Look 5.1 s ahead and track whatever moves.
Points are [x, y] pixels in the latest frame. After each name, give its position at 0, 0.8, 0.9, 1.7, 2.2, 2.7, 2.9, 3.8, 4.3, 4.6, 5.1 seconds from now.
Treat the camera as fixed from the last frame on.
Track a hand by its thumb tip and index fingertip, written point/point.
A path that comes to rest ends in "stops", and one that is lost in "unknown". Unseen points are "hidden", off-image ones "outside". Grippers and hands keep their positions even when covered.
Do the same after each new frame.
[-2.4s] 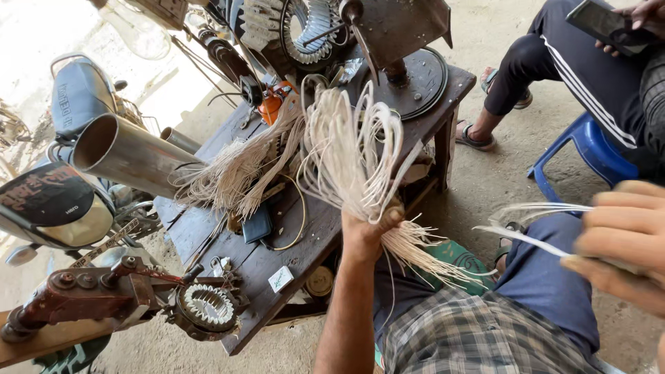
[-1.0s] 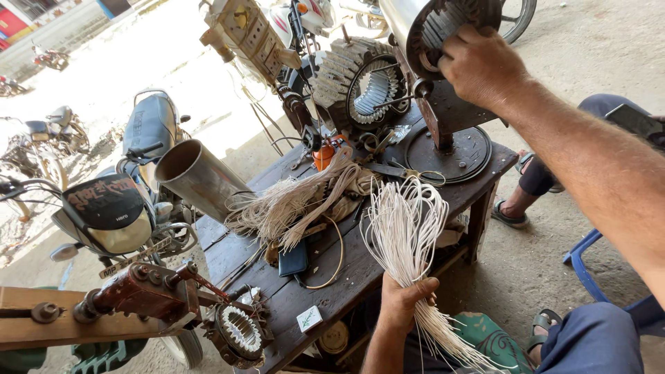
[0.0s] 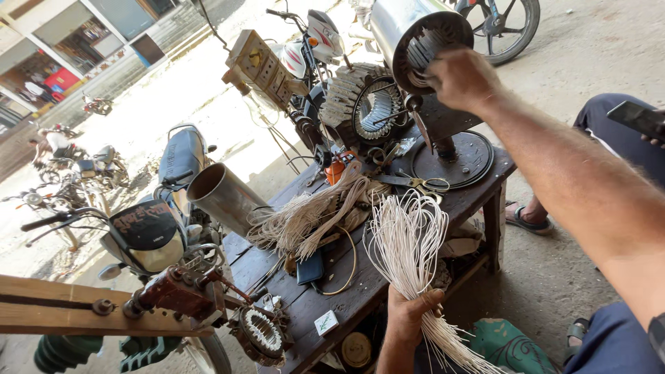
large bundle of white wire loops: [414, 283] [397, 276] [397, 268] [414, 267] [411, 278] [402, 279] [403, 274] [436, 252] [405, 245] [478, 250] [462, 253]
left hand: [439, 290]/[430, 277] [428, 286]/[422, 280] [430, 279]/[425, 264] [440, 283]/[436, 270] [435, 293]/[429, 275] [428, 289]/[421, 278] [426, 289]/[418, 273] [460, 270]/[452, 230] [438, 267]/[417, 218] [498, 276]/[508, 232] [493, 275]/[497, 250]
right hand: [425, 78]/[427, 73] [512, 259]/[519, 258] [543, 312]/[552, 306] [434, 100]/[433, 83] [436, 83]/[434, 85] [424, 70]/[427, 68] [426, 93]/[427, 97] outside/[616, 363] [656, 361]/[638, 343] [532, 263]/[519, 247] [457, 207]/[463, 198]

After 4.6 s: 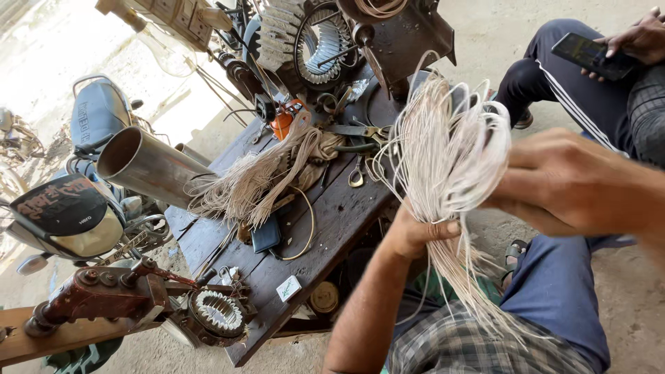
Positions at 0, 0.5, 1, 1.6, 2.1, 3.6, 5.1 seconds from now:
large bundle of white wire loops: [436, 203] [421, 205] [407, 201] [342, 204] [367, 217] [382, 211] [369, 249]
left hand: [456, 229]/[466, 180] [452, 227]/[454, 198] [438, 207]/[429, 187] [365, 200]/[357, 185] [394, 222]/[383, 201] [412, 218]/[407, 208] [401, 259]/[390, 245]
right hand: [491, 214]/[478, 198] [415, 161]/[421, 149] [386, 150]/[389, 143] [394, 26]/[398, 4] [383, 22]/[397, 26] [407, 134]/[406, 126] [369, 4]/outside

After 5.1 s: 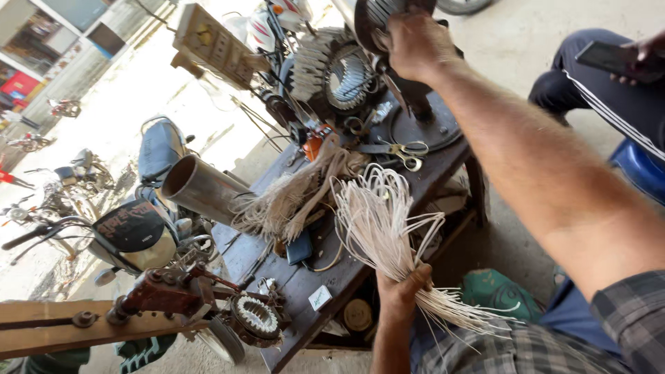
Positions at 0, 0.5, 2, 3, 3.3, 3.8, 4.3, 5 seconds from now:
large bundle of white wire loops: [395, 260] [381, 255] [444, 228] [405, 238] [415, 241] [427, 243] [426, 252] [409, 245]
loose loop of white wire strands: hidden [414, 53] [416, 90] [413, 50] [414, 49] [411, 38] [426, 63] [434, 71]
left hand: [427, 268]/[416, 255] [407, 256]/[397, 246] [465, 251]/[474, 216] [430, 246]/[423, 236] [442, 253]/[429, 233] [455, 256]/[441, 228] [452, 263]/[439, 237] [438, 255]/[429, 242]
right hand: [386, 38]/[396, 30] [413, 91]/[425, 90] [505, 244]/[515, 230] [425, 101]/[415, 67] [430, 92]/[412, 60] [420, 114]/[403, 31] [418, 103]/[432, 88] [422, 99]/[427, 100]

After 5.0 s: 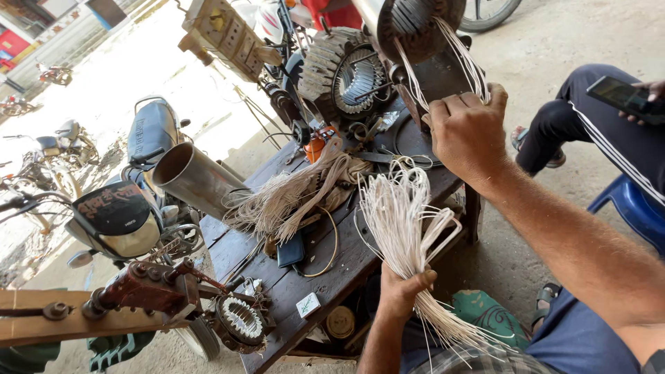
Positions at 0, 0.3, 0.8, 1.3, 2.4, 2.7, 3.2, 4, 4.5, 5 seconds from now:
large bundle of white wire loops: [405, 260] [397, 265] [392, 249] [378, 241] [434, 243] [436, 226] [461, 213] [469, 230] [465, 202] [471, 238]
loose loop of white wire strands: [452, 88] [469, 112] [541, 175] [566, 235] [449, 212] hidden hidden hidden hidden hidden
left hand: [435, 274]/[425, 259] [425, 277]/[417, 266] [416, 264]/[411, 248] [408, 254]/[402, 241] [464, 256]/[458, 245] [462, 248]/[439, 221] [472, 258]/[455, 236] [489, 271]/[485, 253] [475, 233]/[469, 217] [459, 264]/[461, 245]
right hand: [435, 114]/[440, 115] [440, 150]/[457, 151] [575, 231]/[590, 231] [606, 288]/[607, 282] [458, 229]/[461, 199] [450, 246]/[480, 145] [453, 201]/[439, 165] [474, 221]/[451, 188] [476, 184]/[484, 143] [510, 232]/[468, 202]

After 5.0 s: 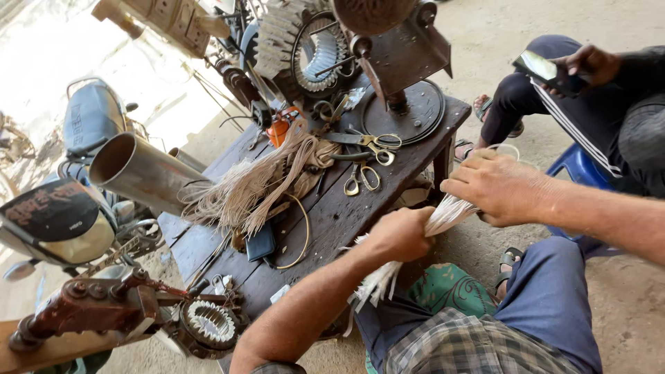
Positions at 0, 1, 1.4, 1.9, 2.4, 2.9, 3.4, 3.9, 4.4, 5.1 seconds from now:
large bundle of white wire loops: [442, 216] [407, 157] [429, 196] [431, 144] [433, 205] [439, 199] [458, 187] [460, 191] [466, 261] [427, 215]
left hand: [431, 242]/[433, 223] [382, 164]/[383, 147] [441, 231]/[433, 223] [403, 155]/[406, 134] [431, 189]/[424, 189] [438, 223]/[444, 171] [386, 199]/[388, 185] [414, 221]/[419, 218] [426, 245]/[424, 245] [433, 237]/[422, 230]
right hand: [479, 208]/[438, 181] [453, 186]/[454, 157] [451, 155]/[421, 156] [457, 116]/[477, 116] [436, 227]/[447, 213] [453, 233]/[462, 221] [465, 219]/[479, 210] [462, 228]/[468, 224] [496, 258]/[490, 252] [446, 262]/[441, 254]

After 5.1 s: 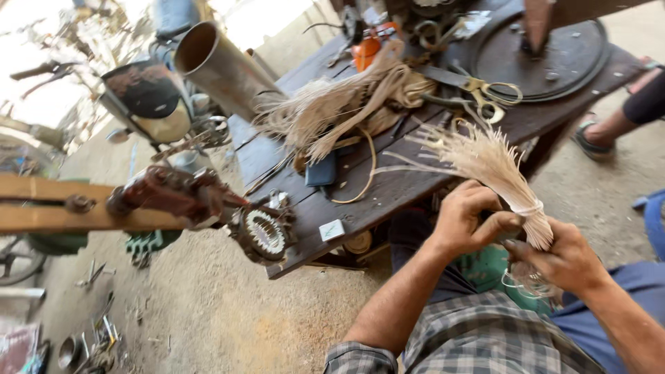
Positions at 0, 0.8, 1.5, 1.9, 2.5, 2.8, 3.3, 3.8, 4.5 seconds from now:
large bundle of white wire loops: [514, 192] [442, 176] [439, 188] [444, 182] [436, 174] [466, 187] [533, 131] [474, 106] [476, 106]
slim hank of off-white wire: [362, 114] [362, 114] [362, 114] [362, 114] [362, 114] [362, 114] [367, 109] [371, 111] [438, 126]
left hand: [516, 221]/[504, 209] [458, 165]/[447, 154] [397, 160]/[412, 164] [420, 140]/[421, 142] [420, 131]/[412, 136] [479, 137]/[471, 145] [389, 109]/[377, 100] [370, 121]/[365, 110] [426, 155]/[435, 149]
right hand: [513, 247]/[510, 237] [464, 238]/[474, 201] [484, 234]/[490, 210] [505, 231]/[502, 194] [510, 195]/[512, 182] [480, 249]/[478, 220] [572, 205]/[596, 172] [507, 157]/[524, 127] [507, 173]/[514, 154]

